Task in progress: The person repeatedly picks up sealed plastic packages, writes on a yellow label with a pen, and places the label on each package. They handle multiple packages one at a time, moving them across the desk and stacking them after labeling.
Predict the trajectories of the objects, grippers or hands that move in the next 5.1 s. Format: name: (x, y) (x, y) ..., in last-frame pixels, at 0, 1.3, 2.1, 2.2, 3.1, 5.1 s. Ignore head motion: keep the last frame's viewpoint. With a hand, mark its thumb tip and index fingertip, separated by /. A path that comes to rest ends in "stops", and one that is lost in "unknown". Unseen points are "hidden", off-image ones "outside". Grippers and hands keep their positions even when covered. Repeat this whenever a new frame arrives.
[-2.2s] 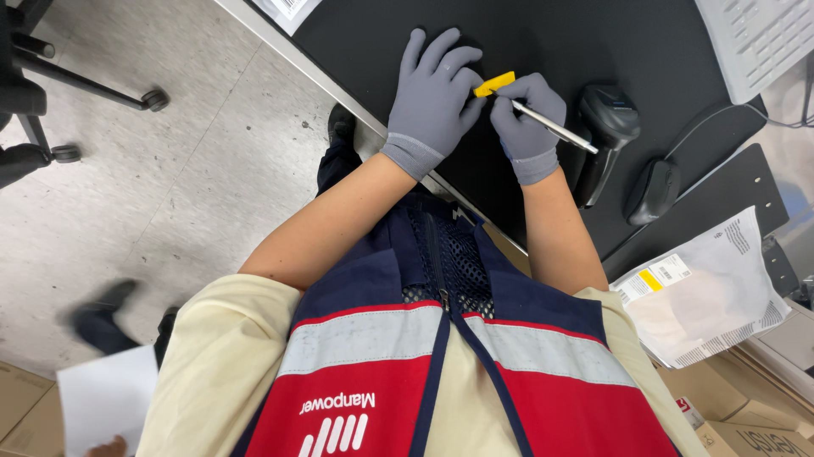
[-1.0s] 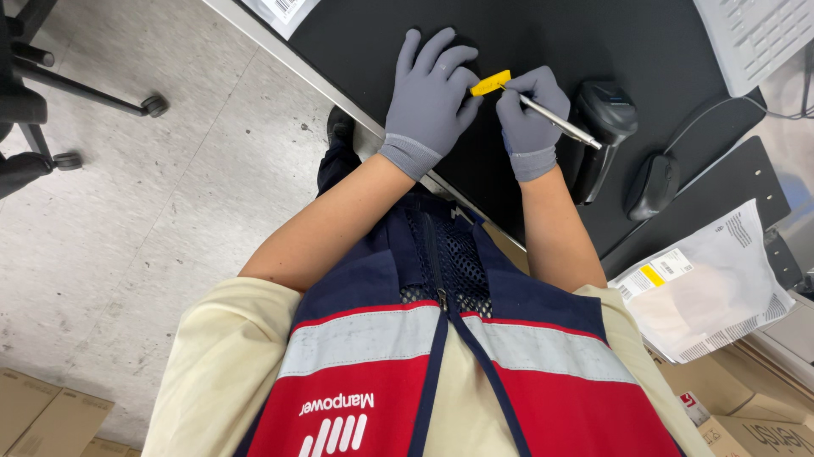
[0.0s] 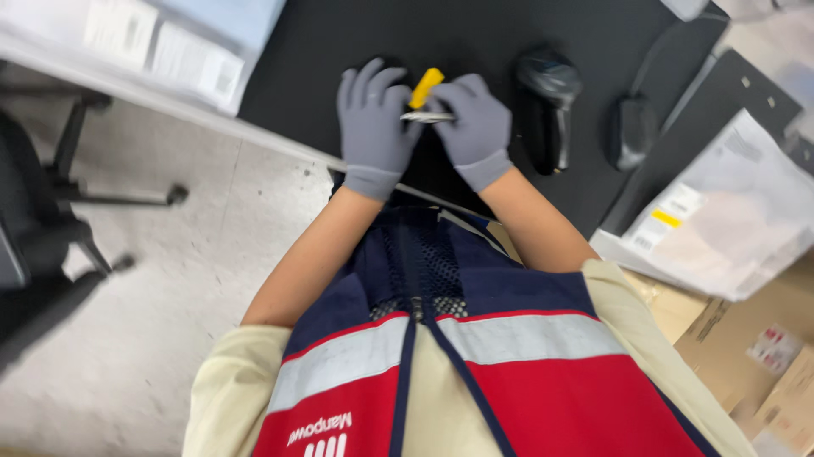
silver pen: (430, 117) (483, 10) (336, 43) (338, 44) outside (590, 104)
yellow sticky label: (426, 88) (446, 53) (323, 88) (327, 87) (337, 40) hidden
frosted plastic package with pale blue garment: (178, 38) (178, 38) outside outside outside hidden
black handheld barcode scanner: (549, 102) (549, 102) (549, 102) (549, 102) (549, 102) (561, 85)
left hand: (420, 114)/(404, 97) (370, 135)/(361, 109) (296, 100)/(309, 93) (299, 96)/(312, 90) (261, 26)/(240, 8) outside
right hand: (428, 105)/(435, 93) (465, 49)/(457, 42) (333, 75)/(336, 71) (332, 73)/(338, 72) outside (565, 117)/(578, 116)

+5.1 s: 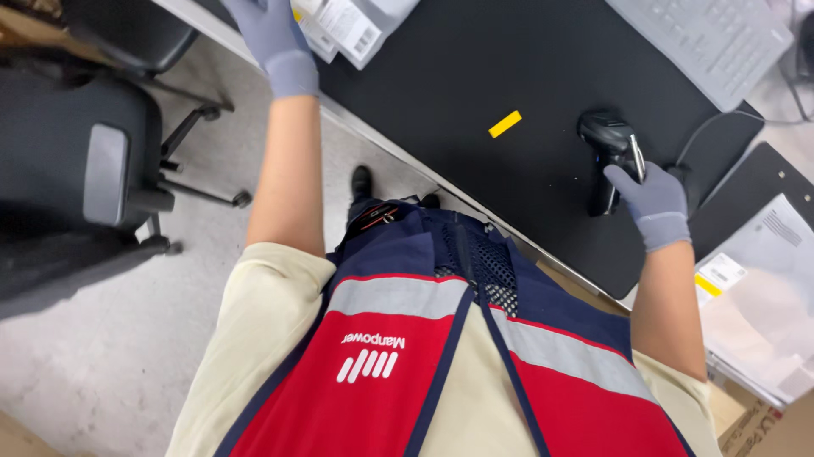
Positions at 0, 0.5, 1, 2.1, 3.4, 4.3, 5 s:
silver pen: (637, 160) (500, 24) (588, 64) (554, 139) (562, 158) (566, 160) (573, 158)
yellow sticky label: (505, 123) (505, 123) (505, 123) (505, 123) (516, 134) stops
black handheld barcode scanner: (610, 152) (468, 62) (585, 78) (637, 143) stops
left hand: outside (439, 87)/(417, 39) (435, 68)/(411, 24) (505, 119)/(502, 102) (504, 146)/(501, 135) stops
right hand: (615, 166)/(626, 171) (472, 62)/(466, 61) (558, 91)/(561, 93) (524, 120)/(525, 119) (522, 144)/(524, 145) (529, 145)/(529, 148) (536, 142)/(536, 144)

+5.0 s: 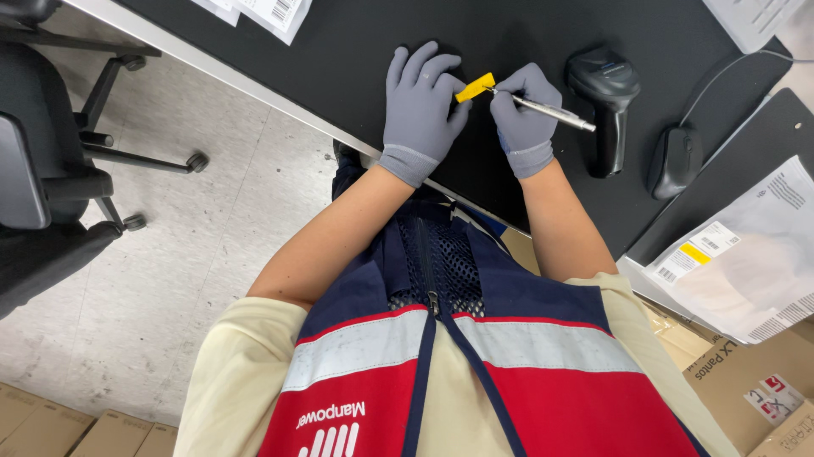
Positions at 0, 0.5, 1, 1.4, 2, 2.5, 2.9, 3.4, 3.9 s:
silver pen: (547, 109) (557, 104) (480, 111) (481, 116) (510, 72) outside outside outside outside
yellow sticky label: (476, 88) (473, 87) (475, 83) (470, 85) (463, 83) outside (374, 11) outside outside
frosted plastic package with light gray garment: (276, 14) (276, 14) (276, 14) (276, 14) (276, 14) outside outside outside outside
left hand: (462, 103)/(458, 89) (462, 102)/(455, 88) (461, 104)/(455, 92) (462, 104)/(453, 91) (428, 86)/(401, 58) (298, 18)/(307, 5) (377, 25)/(376, 31) outside/(347, 22) outside
right hand: (503, 89)/(502, 92) (515, 83)/(514, 86) (473, 107)/(499, 61) (476, 102)/(487, 80) (487, 58)/(491, 56) outside outside outside outside

